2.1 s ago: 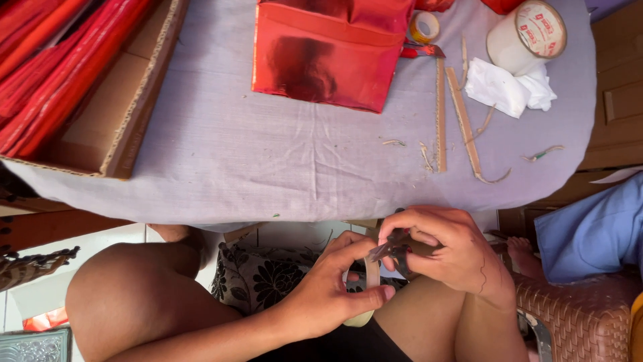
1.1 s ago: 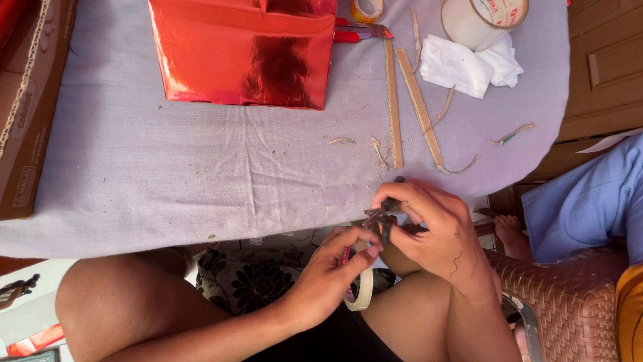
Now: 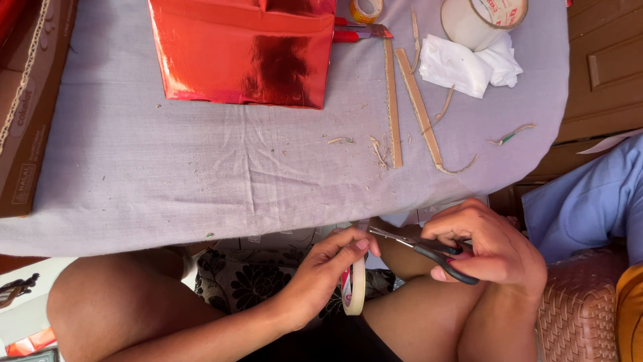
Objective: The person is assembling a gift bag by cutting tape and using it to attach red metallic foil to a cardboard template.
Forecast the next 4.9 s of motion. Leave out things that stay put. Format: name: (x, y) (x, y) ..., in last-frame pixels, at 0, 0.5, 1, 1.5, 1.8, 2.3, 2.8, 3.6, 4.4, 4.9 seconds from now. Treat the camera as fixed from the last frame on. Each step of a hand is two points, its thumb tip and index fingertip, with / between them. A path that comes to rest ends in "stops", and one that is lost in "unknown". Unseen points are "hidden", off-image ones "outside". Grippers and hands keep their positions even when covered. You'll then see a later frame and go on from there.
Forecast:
narrow clear tape roll: (354, 283) (356, 286) (352, 288) (351, 295) (357, 300) (360, 333) (296, 221) (173, 186) (166, 165) (120, 166)
black and pink scissors: (427, 251) (406, 244) (415, 255) (442, 266) (431, 260) (415, 246) (427, 132) (388, 107) stops
left hand: (362, 246)/(378, 257) (363, 243)/(377, 260) (361, 246)/(375, 264) (366, 266)/(376, 268) (376, 292)/(381, 274) (377, 340)/(389, 300) (336, 244)/(348, 177) (240, 207)/(193, 118) (210, 195)/(205, 120) (318, 239)/(316, 181)
right hand: (445, 283)/(453, 262) (423, 269)/(430, 263) (430, 280)/(453, 265) (458, 294)/(448, 275) (448, 292)/(437, 270) (416, 268)/(415, 256) (425, 162)/(443, 117) (406, 135)/(409, 112) (379, 204)/(369, 199) (378, 224)/(375, 210)

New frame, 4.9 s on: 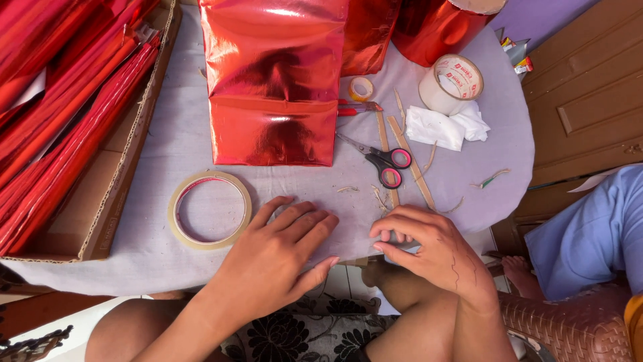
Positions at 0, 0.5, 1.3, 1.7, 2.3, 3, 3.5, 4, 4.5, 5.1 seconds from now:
red foil-covered cardboard panel: (273, 72) (273, 72) (273, 72) (267, 53) (271, 86) (315, 91) (335, 117) (330, 204) (341, 228) (285, 164)
left hand: (335, 261)/(330, 216) (343, 260)/(338, 222) (281, 199)/(266, 163) (245, 165)/(214, 121) (239, 163)/(228, 117) (263, 184)/(257, 140) (278, 198)/(279, 157) (291, 220)/(292, 233) (295, 234)/(292, 254) (217, 174)/(241, 174)
right hand: (381, 250)/(378, 238) (389, 255)/(388, 249) (371, 197)/(368, 177) (338, 188)/(363, 125) (350, 197)/(393, 130) (382, 196)/(453, 148) (389, 197)/(464, 152) (397, 203)/(467, 155) (409, 202)/(475, 152) (415, 211)/(474, 154)

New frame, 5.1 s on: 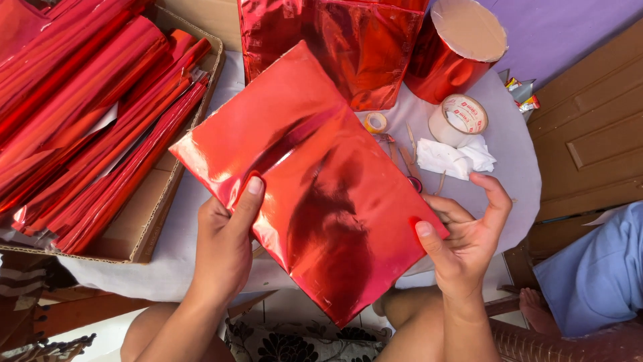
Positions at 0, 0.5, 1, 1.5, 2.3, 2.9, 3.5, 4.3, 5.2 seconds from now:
red foil-covered cardboard panel: (309, 181) (347, 226) (345, 207) (340, 199) (339, 196) (333, 192) (327, 191) (307, 184) (322, 232)
left hand: (253, 186)/(271, 188) (291, 249)/(299, 212) (301, 228)/(331, 209) (310, 241)/(332, 211) (332, 260)/(342, 236) (326, 258)/(338, 230) (315, 250)/(326, 224) (314, 240)/(306, 216) (314, 294)/(307, 271)
right hand: (421, 228)/(474, 179) (455, 205)/(499, 180) (498, 267)/(557, 276) (388, 262)/(419, 256) (389, 252)/(420, 237) (409, 246)/(433, 241) (405, 268)/(420, 265) (359, 244)/(378, 233) (408, 333)/(447, 314)

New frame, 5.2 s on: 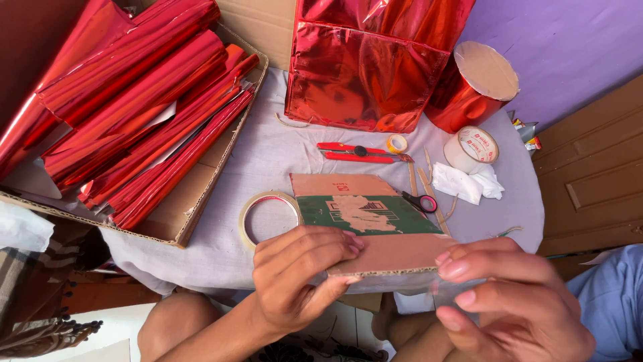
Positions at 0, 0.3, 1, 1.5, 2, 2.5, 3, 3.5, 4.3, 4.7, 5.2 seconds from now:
red foil-covered cardboard panel: (367, 219) (362, 218) (359, 217) (361, 219) (365, 222) (364, 221) (370, 219) (375, 205) (350, 175) (355, 175) (362, 186)
left hand: (359, 270)/(353, 250) (365, 263)/(357, 241) (364, 264)/(361, 242) (382, 288)/(360, 251) (389, 285)/(371, 262) (383, 282)/(378, 273) (376, 280)/(376, 270) (334, 274)/(348, 262) (358, 247)/(361, 232) (356, 243)/(371, 229) (355, 249)/(370, 233)
right hand: (435, 315)/(472, 296) (408, 286)/(441, 278) (378, 281)/(411, 282) (379, 281)/(407, 267) (397, 283)/(401, 271) (389, 291)/(392, 284) (408, 290)/(412, 237) (429, 248)/(423, 226) (420, 241)/(403, 207) (410, 276)/(404, 267) (389, 268)/(385, 255)

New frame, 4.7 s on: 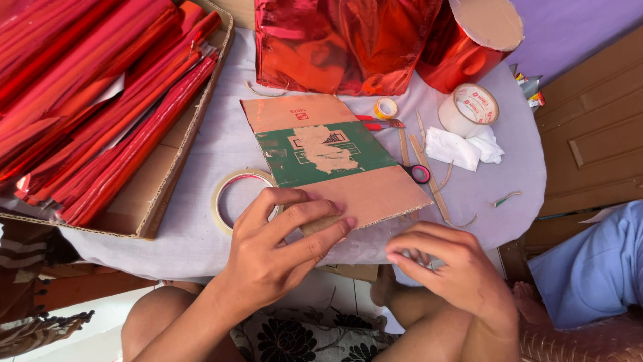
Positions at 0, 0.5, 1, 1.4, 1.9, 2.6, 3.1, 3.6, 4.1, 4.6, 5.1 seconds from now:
red foil-covered cardboard panel: (332, 157) (340, 169) (341, 167) (338, 166) (339, 169) (336, 171) (324, 182) (309, 184) (306, 178) (300, 177) (300, 176)
left hand: (335, 236)/(351, 221) (336, 241)/(351, 223) (329, 241)/(350, 221) (323, 242)/(346, 220) (322, 243)/(344, 221) (319, 243)/(340, 218) (323, 252)/(324, 233) (301, 240)/(306, 227) (305, 235)/(314, 218) (322, 251)/(316, 226) (322, 246)/(323, 246)
right hand: (399, 262)/(391, 254) (376, 253)/(373, 239) (377, 245)/(381, 241) (388, 254)/(382, 247) (392, 250)/(382, 239) (403, 290)/(404, 287) (420, 299)/(444, 290) (351, 271)/(390, 278) (340, 241)/(373, 257) (352, 249)/(363, 245) (348, 251)/(348, 242)

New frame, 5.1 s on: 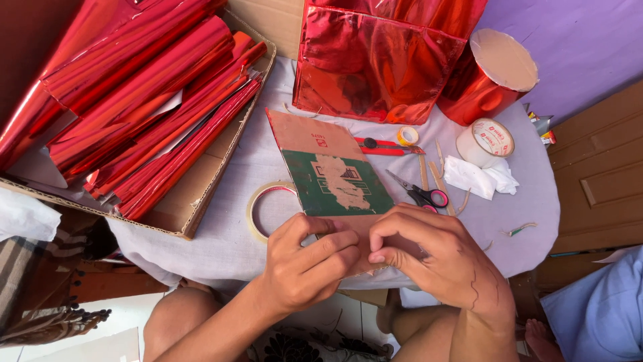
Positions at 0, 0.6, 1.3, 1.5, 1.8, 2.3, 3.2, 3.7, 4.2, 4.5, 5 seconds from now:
red foil-covered cardboard panel: (340, 187) (348, 180) (352, 182) (354, 181) (355, 182) (352, 182) (348, 187) (342, 184) (343, 189) (349, 199) (403, 218)
left hand: (357, 251)/(358, 250) (358, 246)/(380, 232) (362, 250)/(377, 230) (361, 252)/(377, 232) (360, 250)/(377, 229) (358, 247)/(368, 227) (363, 239)/(350, 212) (366, 244)/(357, 210) (351, 256)/(363, 238) (342, 257)/(310, 238) (369, 264)/(371, 244)
right hand: (378, 259)/(379, 249) (397, 273)/(410, 271) (399, 269)/(391, 263) (392, 274)/(390, 262) (396, 282)/(396, 277) (422, 286)/(442, 274) (389, 240)/(411, 252) (396, 251)/(403, 239) (376, 232)/(380, 218) (423, 323)/(398, 227) (449, 239)/(456, 221)

